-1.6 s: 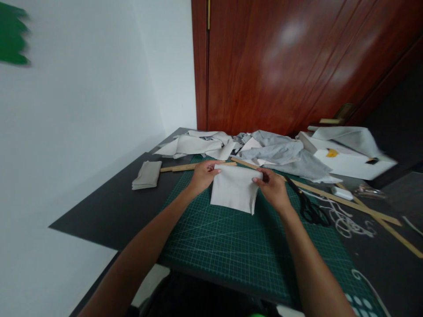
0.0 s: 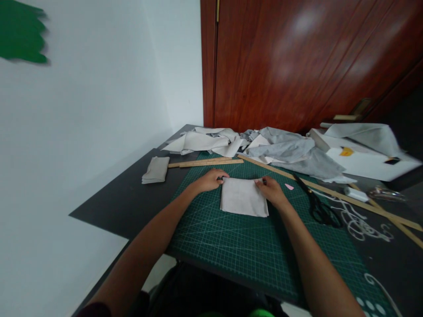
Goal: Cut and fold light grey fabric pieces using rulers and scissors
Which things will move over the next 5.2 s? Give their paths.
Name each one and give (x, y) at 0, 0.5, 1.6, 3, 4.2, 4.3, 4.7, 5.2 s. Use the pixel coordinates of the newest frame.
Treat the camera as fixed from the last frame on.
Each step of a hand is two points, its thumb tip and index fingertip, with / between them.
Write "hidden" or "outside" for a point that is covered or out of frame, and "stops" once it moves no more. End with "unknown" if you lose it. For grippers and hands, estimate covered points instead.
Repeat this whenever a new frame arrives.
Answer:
light grey fabric piece: (244, 196) (244, 198) (243, 195) (245, 197) (234, 195) (233, 195) (233, 195) (230, 198)
left hand: (223, 182)/(229, 178) (223, 184)/(227, 180) (223, 177)/(229, 178) (233, 183)/(235, 168) (245, 204)/(246, 184) (245, 207)/(247, 184) (244, 211)/(248, 187) (243, 201)/(248, 188)
right hand: (256, 180)/(259, 185) (255, 181)/(257, 186) (255, 181)/(258, 187) (256, 183)/(257, 185) (250, 185)/(248, 184) (253, 185)/(251, 180) (250, 191)/(249, 183) (251, 194)/(250, 190)

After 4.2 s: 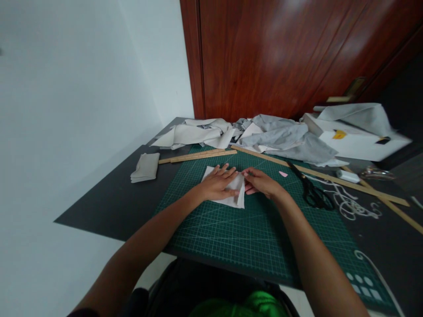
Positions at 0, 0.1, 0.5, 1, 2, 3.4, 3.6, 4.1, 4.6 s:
light grey fabric piece: (228, 188) (227, 188) (227, 187) (224, 190) (222, 190) (220, 187) stops
left hand: (239, 195)/(240, 175) (240, 198)/(240, 175) (239, 202)/(242, 178) (237, 192)/(242, 179) (241, 202)/(242, 179) (238, 184)/(237, 173) (236, 182)/(236, 172) stops
right hand: (243, 176)/(242, 175) (247, 176)/(244, 171) (243, 182)/(243, 174) (245, 185)/(244, 181) (246, 182)/(245, 182) (242, 180)/(239, 180) (237, 182)/(237, 185) (232, 178)/(234, 189) (230, 175)/(234, 196)

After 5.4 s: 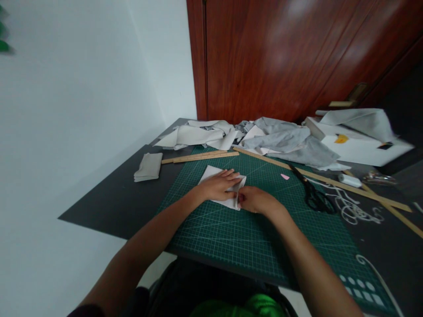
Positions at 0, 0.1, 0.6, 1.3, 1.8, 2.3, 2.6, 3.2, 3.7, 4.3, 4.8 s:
left hand: (236, 196)/(241, 180) (236, 196)/(241, 180) (233, 190)/(240, 185) (230, 208)/(234, 197) (232, 206)/(232, 202) (233, 213)/(230, 202) (234, 205)/(230, 204) (232, 191)/(232, 193) (235, 195)/(233, 191) (233, 192)/(229, 190) (235, 188)/(229, 187)
right hand: (242, 205)/(241, 205) (243, 205)/(242, 204) (240, 209)/(237, 205) (237, 194)/(232, 197) (242, 195)/(236, 198) (242, 201)/(236, 198) (243, 201)/(238, 195) (235, 196)/(234, 191) (235, 188)/(234, 187) (243, 182)/(239, 181) (242, 181)/(241, 181)

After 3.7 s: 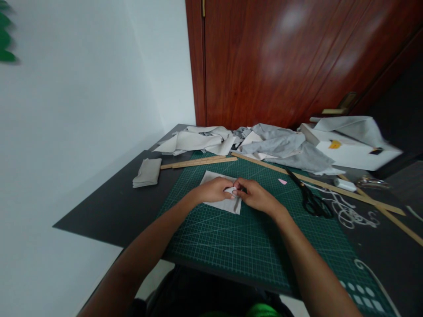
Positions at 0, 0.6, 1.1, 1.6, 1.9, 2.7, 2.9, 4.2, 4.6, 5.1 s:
left hand: (234, 200)/(232, 196) (233, 197)/(229, 195) (234, 193)/(228, 193) (235, 186)/(226, 186) (235, 186)/(227, 187) (202, 174)/(209, 172) (203, 174)/(209, 174) (204, 171)/(206, 174) (203, 175)/(210, 172) (203, 173)/(206, 175)
right hand: (235, 193)/(234, 192) (242, 187)/(238, 186) (242, 186)/(240, 186) (240, 185)/(241, 175) (242, 182)/(240, 179) (246, 180)/(240, 179) (246, 180)/(241, 178) (247, 179)/(244, 181) stops

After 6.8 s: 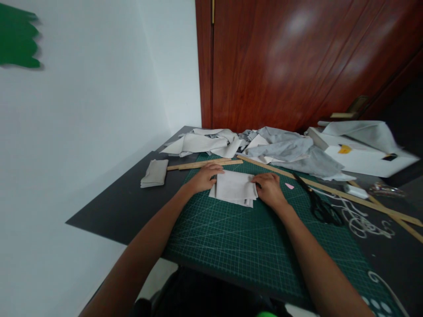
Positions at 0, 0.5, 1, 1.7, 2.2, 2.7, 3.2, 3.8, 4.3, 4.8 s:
light grey fabric piece: (234, 188) (228, 186) (227, 185) (225, 185) (225, 185) (228, 184) (224, 184) (225, 183) (225, 182) (226, 179)
left hand: (214, 179)/(225, 176) (209, 178)/(214, 179) (210, 179)/(213, 180) (205, 187)/(210, 184) (203, 186)/(203, 182) (225, 197)/(228, 177) (238, 189)/(238, 192) (232, 182)/(226, 187) (233, 190)/(234, 192) (234, 184)/(237, 188)
right hand: (256, 185)/(250, 183) (244, 191)/(238, 191) (243, 186)/(240, 185) (235, 194)/(234, 195) (238, 191)/(240, 195) (238, 187)/(240, 189) (238, 185)/(239, 182) (233, 207)/(230, 202) (237, 203)/(234, 206) (238, 187)/(236, 191)

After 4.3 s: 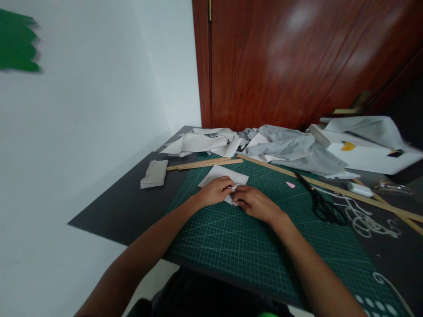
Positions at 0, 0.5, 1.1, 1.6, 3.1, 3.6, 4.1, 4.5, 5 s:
light grey fabric piece: (224, 182) (225, 179) (226, 180) (226, 181) (235, 187) (230, 197) (231, 198) (232, 198) (229, 188)
left hand: (233, 189)/(233, 192) (234, 184)/(236, 187) (237, 185)/(234, 189) (237, 182)/(232, 187) (242, 186)/(235, 186) (224, 166)/(218, 174) (229, 174)/(227, 178) (225, 171)/(224, 175) (223, 173)/(221, 177)
right hand: (237, 203)/(234, 206) (237, 186)/(235, 191) (239, 185)/(236, 187) (237, 187)/(236, 189) (241, 183)/(243, 175) (251, 170)/(241, 181) (243, 179)/(248, 187) (240, 179)/(242, 186) (236, 183)/(235, 181)

